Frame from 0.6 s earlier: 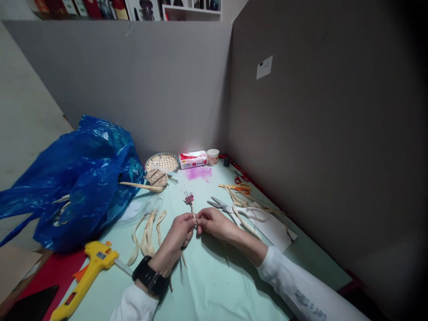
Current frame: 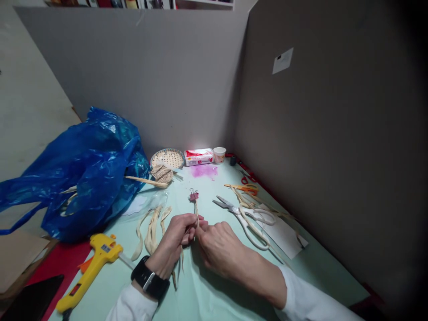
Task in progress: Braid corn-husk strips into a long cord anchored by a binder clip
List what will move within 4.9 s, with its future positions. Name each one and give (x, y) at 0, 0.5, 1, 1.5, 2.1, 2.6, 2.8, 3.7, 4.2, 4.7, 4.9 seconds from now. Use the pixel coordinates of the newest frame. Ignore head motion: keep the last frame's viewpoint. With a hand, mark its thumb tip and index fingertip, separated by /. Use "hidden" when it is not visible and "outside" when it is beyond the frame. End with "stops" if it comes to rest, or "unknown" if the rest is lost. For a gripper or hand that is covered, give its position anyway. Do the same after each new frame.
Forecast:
left hand: (201, 218)/(204, 224) (202, 214)/(201, 223) (200, 223)/(197, 224) (194, 223)/(197, 232) (200, 217)/(199, 223) (203, 216)/(199, 225) (200, 213)/(200, 222) (204, 229)/(202, 231) (201, 228)/(199, 231) (200, 228)/(200, 233) (196, 229)/(199, 236)
right hand: (204, 248)/(198, 244) (203, 216)/(199, 213) (201, 222)/(200, 230) (198, 220)/(200, 230) (196, 217)/(195, 219) (196, 219)/(199, 225) (201, 220)/(205, 227) (209, 240)/(206, 244) (212, 212)/(215, 219) (200, 223)/(203, 234) (200, 223)/(204, 235)

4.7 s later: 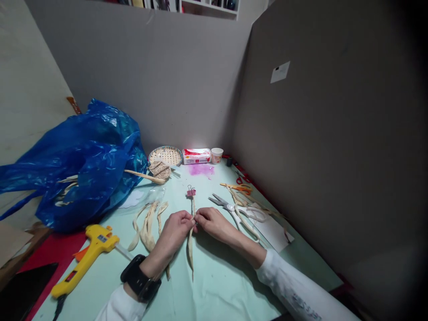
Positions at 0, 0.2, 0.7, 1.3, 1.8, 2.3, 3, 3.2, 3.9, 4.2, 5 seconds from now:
corn-husk braid with pink binder clip: (193, 211) (194, 212) (197, 209) (196, 208) (195, 209) (195, 210) (196, 211) (196, 208) (197, 209) (197, 212) (201, 226)
left hand: (196, 221)/(196, 226) (192, 222)/(195, 228) (205, 237)/(209, 241) (205, 215)/(200, 222) (203, 217)/(195, 221) (199, 220)/(192, 224) (202, 217)/(197, 226) (202, 215)/(198, 225) (201, 220)/(197, 227) stops
right hand: (197, 217)/(198, 228) (196, 217)/(200, 228) (198, 216)/(193, 222) (196, 218)/(198, 223) (202, 221)/(204, 225) (205, 232)/(199, 232) (209, 199)/(205, 200) (197, 205)/(197, 205) (198, 206)/(200, 203) (201, 208)/(201, 205) (196, 202)/(190, 193)

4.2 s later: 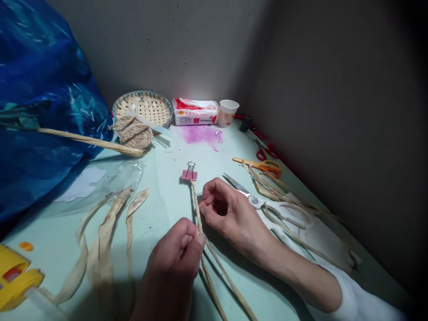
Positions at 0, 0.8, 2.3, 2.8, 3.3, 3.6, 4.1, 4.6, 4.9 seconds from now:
corn-husk braid with pink binder clip: (199, 217) (207, 252) (202, 234) (208, 232) (209, 229) (204, 223) (206, 226) (201, 224) (203, 235)
left hand: (206, 233)/(197, 251) (210, 239)/(201, 253) (200, 247)/(204, 268) (205, 247)/(206, 268) (229, 243)/(214, 256) (220, 241)/(209, 246) (222, 246)/(207, 255) (223, 250)/(209, 248) (218, 256)/(213, 241)
right hand: (206, 208)/(206, 205) (196, 202)/(185, 181) (206, 237)/(200, 247) (211, 241)/(211, 249) (210, 249)/(216, 259) (214, 251)/(217, 254) (221, 254)/(216, 259) (231, 288)/(213, 278) (256, 271)/(243, 278)

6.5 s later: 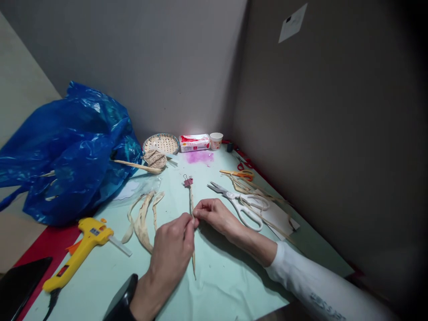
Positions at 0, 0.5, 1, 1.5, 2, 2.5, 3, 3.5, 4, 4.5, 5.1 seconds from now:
left hand: (190, 221)/(194, 233) (197, 222)/(198, 228) (201, 210)/(194, 219) (200, 210)/(193, 217) (200, 211)/(196, 217) (201, 216)/(199, 217) (197, 217)/(200, 219) (189, 218)/(196, 228) (202, 238)/(211, 237) (202, 209)/(199, 219) (202, 212)/(196, 221)
right hand: (194, 213)/(193, 219) (196, 209)/(198, 214) (196, 211)/(199, 221) (202, 221)/(202, 226) (198, 227)/(203, 237) (218, 222)/(208, 223) (197, 212)/(197, 218) (198, 216)/(199, 221) (197, 214)/(200, 216) (195, 212)/(198, 217) (203, 217)/(204, 220)

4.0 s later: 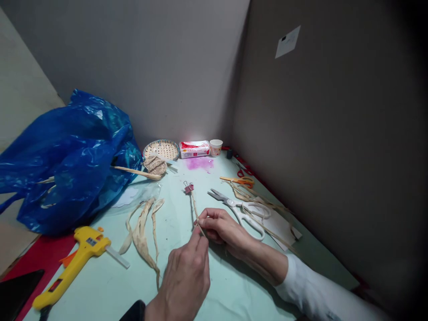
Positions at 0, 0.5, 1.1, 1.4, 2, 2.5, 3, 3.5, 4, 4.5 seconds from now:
left hand: (203, 249)/(212, 247) (204, 218)/(200, 229) (203, 221)/(196, 230) (201, 219)/(192, 231) (202, 225)/(196, 235) (200, 224)/(197, 232) (198, 229)/(192, 242) (206, 244)/(209, 251) (204, 217)/(203, 226) (204, 223)/(197, 230)
right hand: (198, 223)/(201, 225) (196, 221)/(199, 226) (204, 226)/(205, 229) (204, 232)/(200, 236) (215, 243)/(208, 244) (201, 219)/(198, 218) (197, 225)/(198, 231) (199, 223)/(198, 230) (199, 223)/(195, 225) (198, 235)/(204, 236)

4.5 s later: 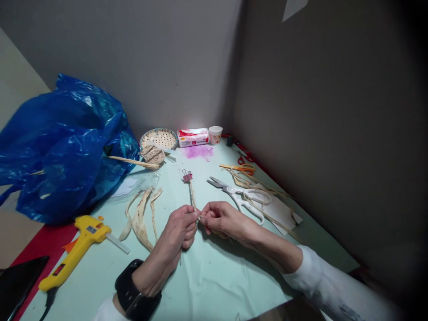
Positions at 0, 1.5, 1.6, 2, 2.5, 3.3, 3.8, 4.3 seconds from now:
left hand: (202, 211)/(196, 217) (199, 214)/(200, 222) (198, 217)/(200, 225) (192, 219)/(196, 232) (206, 239)/(211, 246) (203, 215)/(197, 220) (200, 211)/(194, 223) (197, 212)/(189, 224)
right hand: (196, 221)/(202, 222) (198, 213)/(197, 218) (192, 212)/(197, 228) (195, 210)/(200, 227) (196, 212)/(193, 221) (199, 220)/(201, 222) (202, 217)/(205, 222) (204, 231)/(202, 235)

